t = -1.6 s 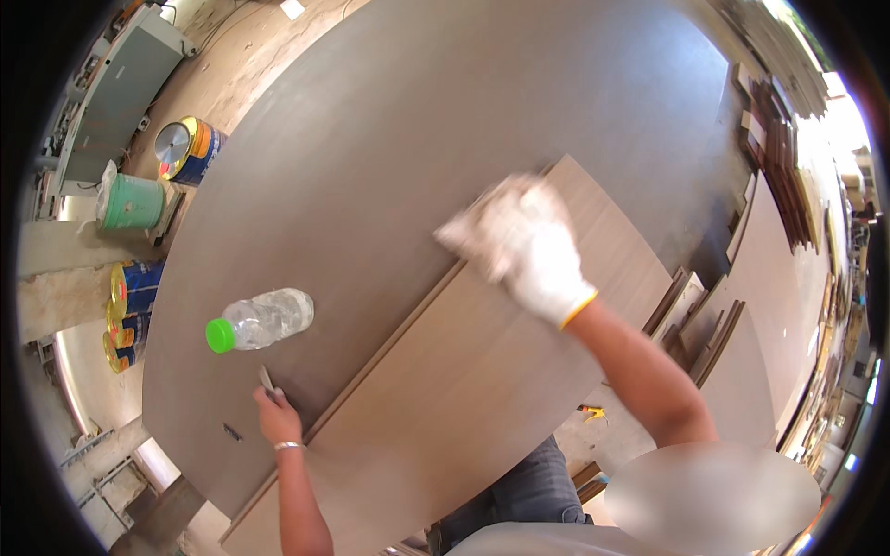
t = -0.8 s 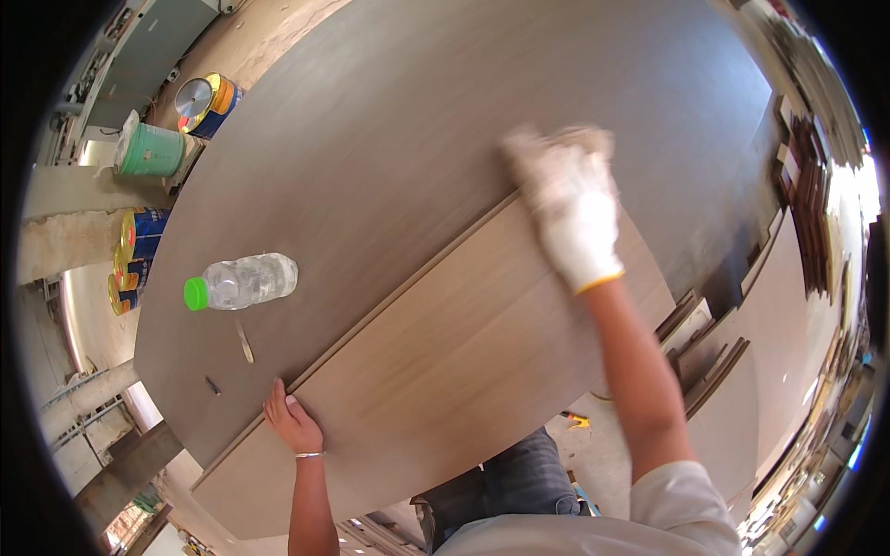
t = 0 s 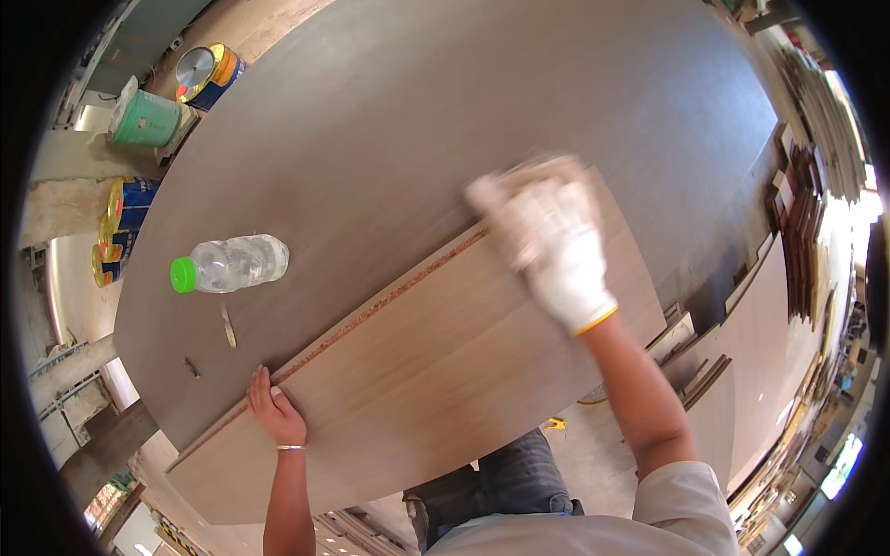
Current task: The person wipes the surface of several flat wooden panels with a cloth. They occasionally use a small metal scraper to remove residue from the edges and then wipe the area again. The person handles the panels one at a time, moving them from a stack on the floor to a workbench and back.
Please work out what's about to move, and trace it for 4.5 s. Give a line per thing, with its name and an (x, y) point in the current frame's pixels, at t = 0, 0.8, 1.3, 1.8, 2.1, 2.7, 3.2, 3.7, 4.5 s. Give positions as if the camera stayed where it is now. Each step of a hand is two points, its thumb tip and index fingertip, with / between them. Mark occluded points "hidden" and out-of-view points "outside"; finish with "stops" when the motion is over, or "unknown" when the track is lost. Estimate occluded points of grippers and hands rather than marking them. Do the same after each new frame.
pinkish folded cloth: (528, 202) (614, 311) (596, 317) (588, 317) (588, 317) (591, 319) (591, 318) (594, 314) (424, 269)
small metal scraper: (227, 322) (229, 315) (498, 228) (582, 159) (578, 176) (566, 193) (548, 204) (451, 189) hidden
left hand: (272, 388)/(264, 368) (239, 325)/(230, 325) (469, 225)/(466, 225) (585, 155)/(564, 150) (561, 165)/(548, 160) (546, 184)/(529, 176) (531, 196)/(511, 189) (426, 180)/(414, 190) (270, 399)/(271, 390)
right hand: (528, 236)/(517, 204) (593, 350)/(600, 314) (563, 352)/(585, 324) (557, 354)/(580, 324) (556, 353)/(580, 324) (558, 354)/(580, 324) (559, 353)/(581, 324) (563, 350)/(582, 324) (406, 294)/(391, 252)

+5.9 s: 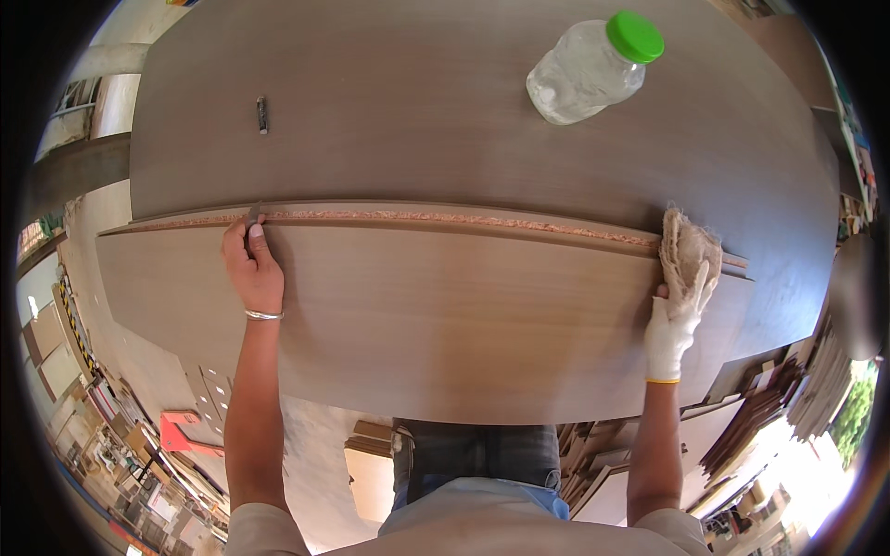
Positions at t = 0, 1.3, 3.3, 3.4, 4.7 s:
pinkish folded cloth: (690, 257) (304, 237) (507, 340) (508, 342) (518, 342)
small metal scraper: (253, 222) hidden (306, 158) (306, 158) (331, 227)
left hand: (255, 226)/(255, 218) (338, 171)/(349, 155) (280, 212)/(283, 190) (288, 191)/(290, 172) (337, 208)/(324, 198)
right hand: (655, 287)/(671, 249) (297, 272)/(288, 232) (462, 362)/(500, 340) (464, 362)/(503, 342) (487, 371)/(518, 352)

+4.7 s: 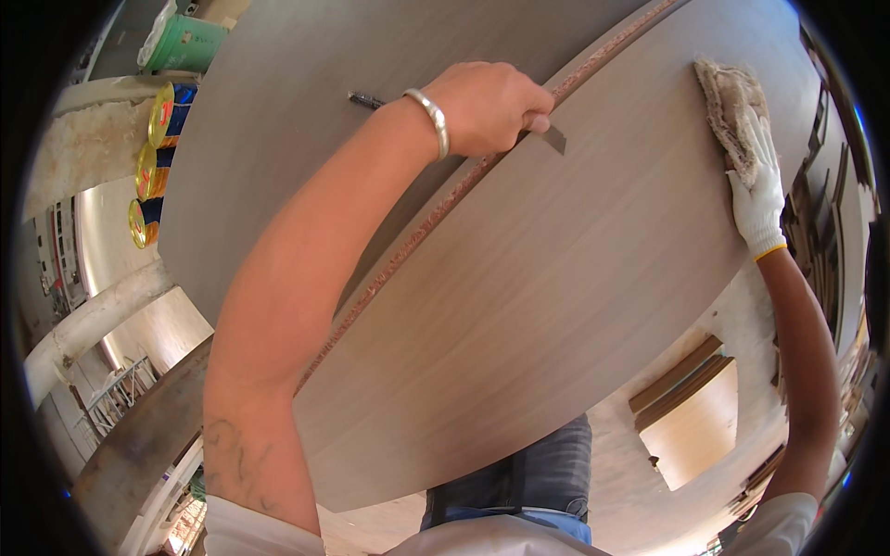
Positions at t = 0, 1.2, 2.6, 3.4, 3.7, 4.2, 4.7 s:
pinkish folded cloth: (733, 111) (729, 112) (741, 111) (678, 196) (698, 188) (730, 169) (709, 177)
small metal scraper: (545, 132) (503, 176) (364, 331) (352, 348) (333, 377) (311, 405) (293, 347)
left hand: (529, 117)/(507, 121) (476, 163)/(471, 174) (355, 320)/(343, 330) (345, 334)/(339, 347) (331, 365)/(320, 375) (307, 396)/(301, 404) (254, 394)/(255, 401)
right hand: (738, 166)/(742, 113) (739, 164)/(740, 112) (745, 154)/(753, 121) (680, 225)/(670, 165) (694, 229)/(689, 174) (723, 213)/(727, 170) (693, 203)/(692, 162)

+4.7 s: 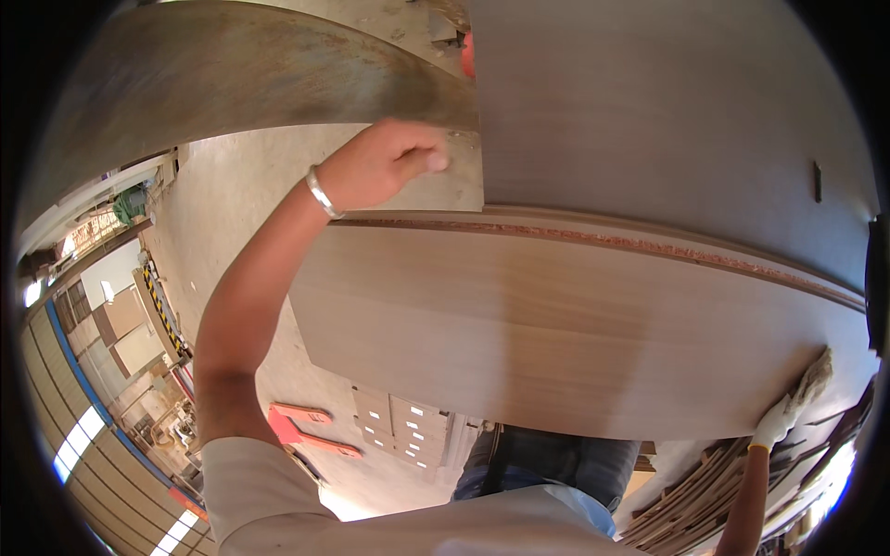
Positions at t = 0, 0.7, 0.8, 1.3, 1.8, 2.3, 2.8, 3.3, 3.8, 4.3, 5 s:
pinkish folded cloth: (812, 382) (808, 290) (710, 259) (792, 279) (384, 231) (525, 214) (400, 228) (723, 231) (349, 208) (360, 366) (745, 137)
small metal scraper: (616, 188) (700, 111) (701, 121) stops
left hand: (444, 158)/(429, 167) (689, 114)/(680, 94) (673, 97)/(659, 72) (476, 329)/(442, 295) (493, 330)/(457, 296) (517, 334)/(481, 299) (495, 322)/(457, 289) (506, 309)/(471, 275) (553, 326)/(523, 293) (566, 314)/(531, 281) (558, 314)/(537, 275)
right hand: (795, 382)/(814, 368) (787, 309)/(811, 270) (699, 278)/(708, 245) (772, 303)/(792, 275) (384, 255)/(375, 223) (495, 250)/(475, 202) (406, 254)/(386, 228) (712, 275)/(723, 232) (353, 244)/(320, 214) (383, 384)/(359, 378) (789, 152)/(773, 117)

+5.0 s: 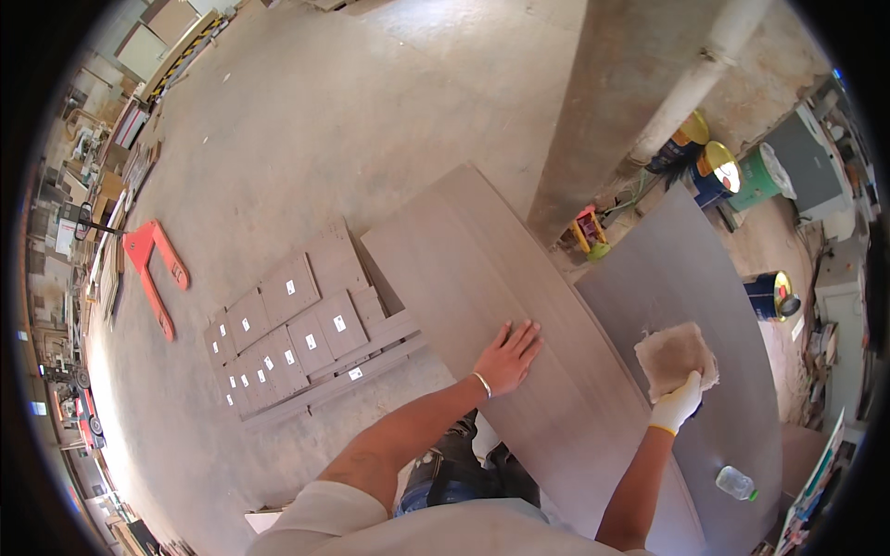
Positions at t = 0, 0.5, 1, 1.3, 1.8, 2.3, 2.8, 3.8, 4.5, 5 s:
long brown wooden panel: (535, 361) (566, 399) (583, 449) (560, 439) (500, 410) (309, 420) (269, 443) (268, 381) (265, 363) (306, 302)
left hand: (528, 369)/(542, 340) (530, 445)/(557, 433) (525, 448)/(547, 437) (503, 464)/(526, 455) (499, 490)/(499, 486) (287, 455)/(284, 450) (217, 472)/(216, 468) (223, 414)/(224, 412) (223, 388)/(226, 383) (260, 382)/(267, 378)
right hand: (695, 368)/(696, 358) (584, 526)/(610, 529) (604, 538)/(607, 533) outside outside (500, 524)/(495, 525) (258, 449)/(265, 453) (289, 352)/(298, 363) (290, 333)/(294, 342) (303, 395)/(304, 400)

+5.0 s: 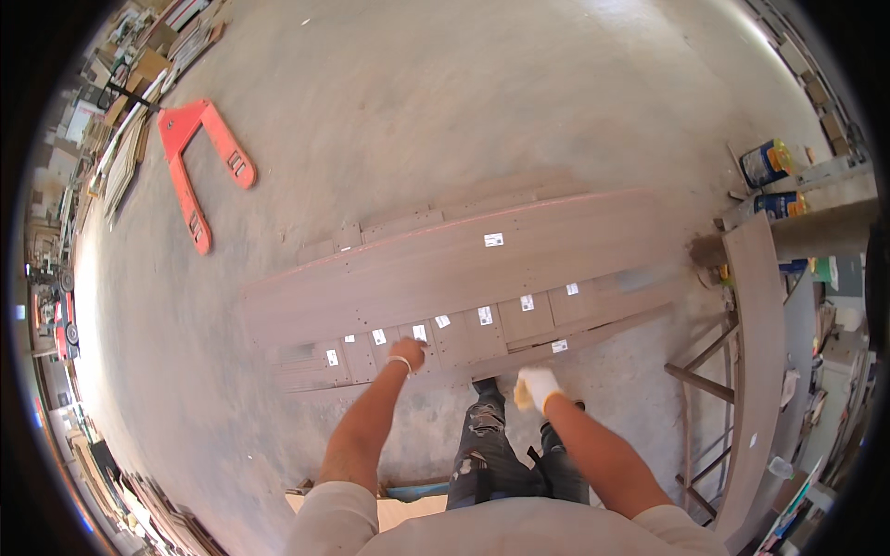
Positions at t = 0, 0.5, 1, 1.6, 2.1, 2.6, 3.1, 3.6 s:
long brown wooden panel: (758, 389) (758, 389) (758, 389) (748, 432) (729, 439) stops
left hand: (420, 353)/(426, 347) (467, 435)/(463, 434) (670, 403)/(673, 399) (729, 419)/(742, 410) (704, 422)/(721, 410) (708, 420)/(726, 410) (711, 432)/(731, 423) (712, 436)/(728, 425)
right hand: (516, 377)/(515, 383) (599, 464)/(591, 468) (606, 503)/(599, 503) (697, 501)/(692, 498) (694, 509)/(689, 507) (687, 517)/(684, 514) (694, 528)/(692, 525) (690, 529)/(690, 525)

